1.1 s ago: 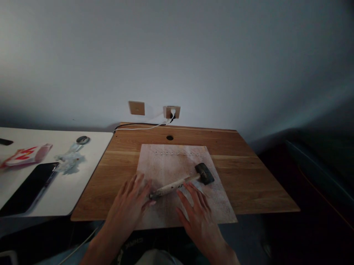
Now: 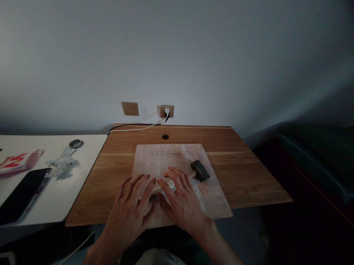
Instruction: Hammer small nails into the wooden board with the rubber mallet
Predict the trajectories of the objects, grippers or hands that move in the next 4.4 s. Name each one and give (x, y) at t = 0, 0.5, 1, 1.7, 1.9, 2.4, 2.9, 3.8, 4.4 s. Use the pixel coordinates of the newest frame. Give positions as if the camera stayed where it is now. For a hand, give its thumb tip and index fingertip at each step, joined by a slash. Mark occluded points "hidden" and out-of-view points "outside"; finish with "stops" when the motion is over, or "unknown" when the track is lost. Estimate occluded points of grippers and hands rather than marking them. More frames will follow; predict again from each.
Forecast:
square wooden board: (174, 181) (174, 181) (174, 182) (174, 181) (174, 181) (173, 186) (174, 203) (170, 204) (170, 204)
left hand: (151, 198)/(157, 182) (161, 196)/(157, 179) (160, 196)/(158, 176) (159, 199)/(157, 179) (159, 199)/(156, 179) (159, 204)/(156, 183) (154, 232)/(152, 204) (142, 172)/(144, 171) (143, 169)/(145, 171)
right hand: (162, 193)/(157, 181) (168, 187)/(169, 174) (167, 189)/(172, 173) (168, 193)/(173, 175) (168, 192)/(173, 175) (168, 195)/(172, 177) (166, 221)/(169, 195) (200, 164)/(196, 166) (196, 164)/(195, 167)

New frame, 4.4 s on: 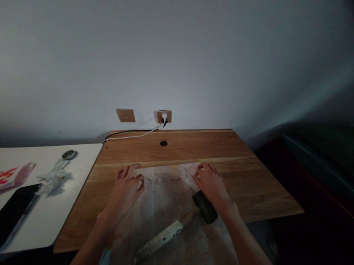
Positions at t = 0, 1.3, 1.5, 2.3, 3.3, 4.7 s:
left hand: (140, 182)/(142, 184) (148, 184)/(151, 181) (147, 182)/(150, 182) (148, 180)/(149, 181) (150, 179)/(150, 181) (153, 181)/(157, 182)
right hand: (197, 175)/(196, 178) (186, 174)/(186, 177) (187, 174)/(186, 177) (182, 179)/(181, 179) (174, 185)/(171, 186) (171, 180)/(168, 183)

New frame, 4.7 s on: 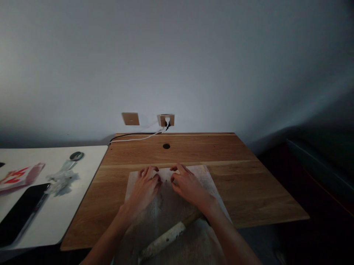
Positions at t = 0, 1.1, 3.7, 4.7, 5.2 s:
square wooden board: (173, 220) (173, 220) (174, 224) (141, 214) (137, 213)
left hand: (157, 183)/(160, 184) (161, 211)/(166, 208) (152, 257)/(154, 240) (95, 221)/(100, 209) (78, 232)/(92, 215)
right hand: (174, 182)/(171, 184) (167, 180)/(165, 180) (211, 197)/(212, 180) (187, 204)/(186, 192) (183, 206)/(182, 194)

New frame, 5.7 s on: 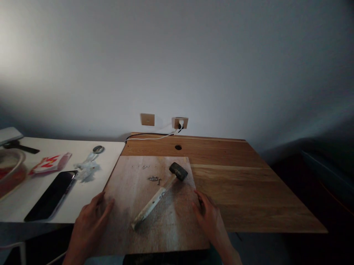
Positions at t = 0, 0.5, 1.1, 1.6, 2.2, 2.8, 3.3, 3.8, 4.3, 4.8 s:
square wooden board: (155, 200) (153, 187) (150, 189) (176, 194) (183, 220) stops
black rubber mallet with white-wrapped handle: (163, 190) (163, 190) (163, 190) (163, 190) (163, 190) (163, 190) (201, 211) (224, 214) (230, 217) (236, 220)
left hand: (110, 202)/(105, 196) (118, 187)/(112, 180) (116, 191)/(111, 185) (138, 196)/(136, 188) (134, 231)/(134, 221) (136, 220)/(136, 211) (137, 218)/(139, 208) stops
right hand: (195, 202)/(194, 193) (190, 193)/(187, 185) (188, 196)/(186, 189) (214, 198)/(213, 193) (233, 224)/(232, 215) (218, 223)/(210, 212) (215, 204)/(215, 211) (225, 198)/(218, 196) unknown

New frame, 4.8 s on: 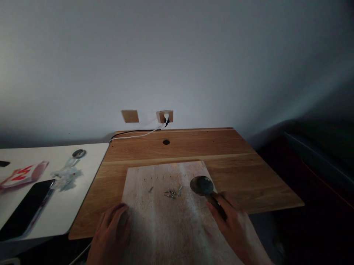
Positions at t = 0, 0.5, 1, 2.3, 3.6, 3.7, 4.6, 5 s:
black rubber mallet with white-wrapped handle: (218, 209) (214, 211) (211, 212) (209, 214) (211, 214) (211, 214) (219, 207) (218, 207)
small metal nail: (150, 189) (150, 189) (153, 189) (195, 171) (193, 171) (194, 171) (194, 171) (190, 168)
left hand: (125, 220)/(127, 210) (129, 216)/(131, 206) (146, 193)/(150, 188) (185, 172)/(192, 170) (189, 174)/(195, 172) (189, 174)/(196, 173) (190, 177)/(193, 175) (188, 170)/(191, 165)
right hand: (208, 202)/(206, 200) (206, 202)/(203, 200) (204, 204)/(200, 200) (207, 216)/(206, 200) (208, 212)/(207, 202) (208, 212)/(207, 201) (215, 204)/(213, 199) (213, 204)/(211, 198)

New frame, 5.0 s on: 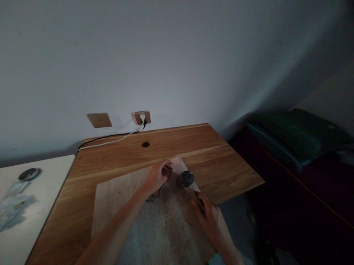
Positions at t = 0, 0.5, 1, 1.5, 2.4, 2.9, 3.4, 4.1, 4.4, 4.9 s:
black rubber mallet with white-wrapped handle: (200, 202) (200, 202) (199, 202) (201, 209) (202, 210) (202, 210) (202, 211) (202, 209) (200, 199) (193, 190)
left hand: (169, 171)/(172, 166) (169, 173)/(173, 170) (168, 172)/(173, 169) (171, 174)/(176, 172) (172, 176)/(177, 173) (171, 178)/(179, 171) (174, 176)/(177, 174) (173, 175)/(177, 174) (173, 177)/(176, 170) (174, 176)/(173, 172)
right hand: (195, 201)/(193, 195) (195, 200)/(193, 194) (194, 200)/(192, 195) (196, 207)/(194, 202) (197, 209)/(195, 204) (197, 209)/(195, 204) (197, 209)/(195, 204) (196, 209)/(195, 204) (191, 195)/(194, 206) (185, 187)/(186, 192)

